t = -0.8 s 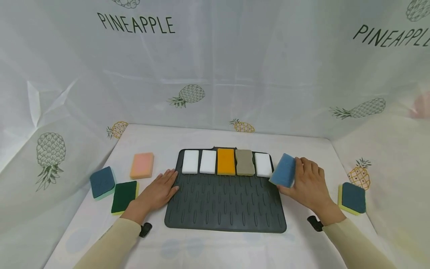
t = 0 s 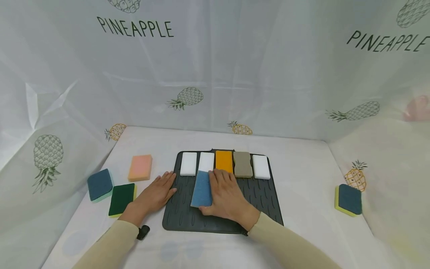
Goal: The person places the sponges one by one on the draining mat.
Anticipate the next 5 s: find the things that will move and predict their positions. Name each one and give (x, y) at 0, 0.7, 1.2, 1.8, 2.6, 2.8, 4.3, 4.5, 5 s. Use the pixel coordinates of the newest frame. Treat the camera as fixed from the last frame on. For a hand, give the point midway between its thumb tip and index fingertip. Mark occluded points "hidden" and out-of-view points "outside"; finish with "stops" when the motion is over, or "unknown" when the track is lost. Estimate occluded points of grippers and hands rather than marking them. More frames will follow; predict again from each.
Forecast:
light blue and yellow sponge: (202, 190) (186, 200) stops
right hand: (206, 191) (185, 201) (185, 202) (184, 202) (187, 199) (211, 182) (358, 197) (360, 200) (359, 203)

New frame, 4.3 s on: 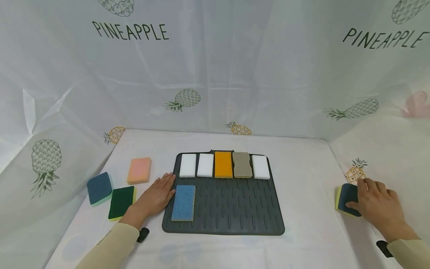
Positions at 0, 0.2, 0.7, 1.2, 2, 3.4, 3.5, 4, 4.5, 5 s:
dark blue and yellow sponge: (349, 200) (349, 201) (348, 200) (328, 188) (281, 176) (208, 202) stops
right hand: (359, 196) (360, 199) (360, 202) (338, 188) (288, 176) (208, 203) (207, 204) (205, 204) (238, 180) (278, 181)

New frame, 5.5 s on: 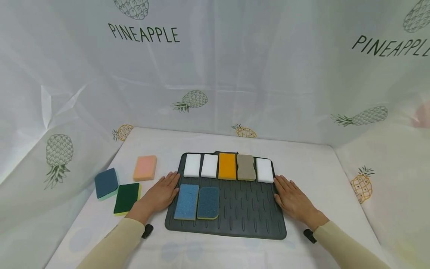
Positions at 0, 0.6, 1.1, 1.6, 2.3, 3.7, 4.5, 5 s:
pink sponge: (145, 168) (145, 168) (145, 168) (142, 169) (144, 169) (161, 158) (197, 167) (231, 195)
left hand: (177, 185) (153, 171) (142, 170) (142, 168) (142, 171) (157, 159) (195, 168) (232, 196)

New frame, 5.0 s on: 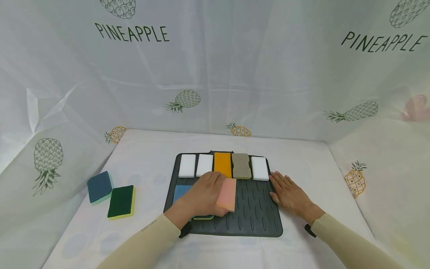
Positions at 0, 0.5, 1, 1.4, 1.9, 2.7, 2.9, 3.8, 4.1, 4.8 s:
pink sponge: (226, 194) (232, 201) (228, 203) (228, 204) (225, 207) stops
green and yellow sponge: (122, 202) (122, 202) (122, 202) (122, 202) (122, 202) (122, 202) (122, 202) (129, 187) (137, 178) (160, 170)
left hand: (227, 195) (235, 203) (228, 206) (228, 205) (200, 192) (122, 199) (122, 201) (125, 189) (133, 180) (157, 171)

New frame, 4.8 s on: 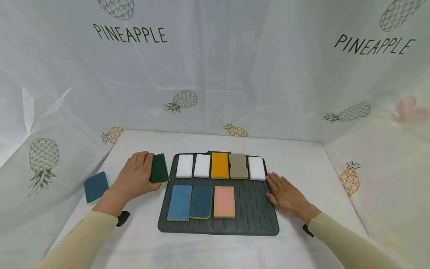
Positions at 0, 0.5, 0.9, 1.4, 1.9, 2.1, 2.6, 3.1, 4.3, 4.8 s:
green and yellow sponge: (157, 169) (191, 168) (230, 184) (252, 199) (251, 203) (250, 203) (248, 204) (248, 204) (244, 205) (244, 205)
left hand: (154, 171) (189, 170) (230, 185) (253, 199) (251, 204) (250, 204) (248, 205) (248, 204) (227, 180) (124, 178)

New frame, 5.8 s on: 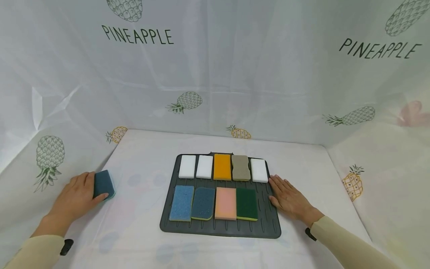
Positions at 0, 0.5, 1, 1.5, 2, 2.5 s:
dark blue and mint sponge: (102, 185) (107, 182) (139, 169) (199, 168) (266, 195) (274, 204)
left hand: (95, 187) (99, 186) (132, 172) (195, 171) (263, 195) (273, 206)

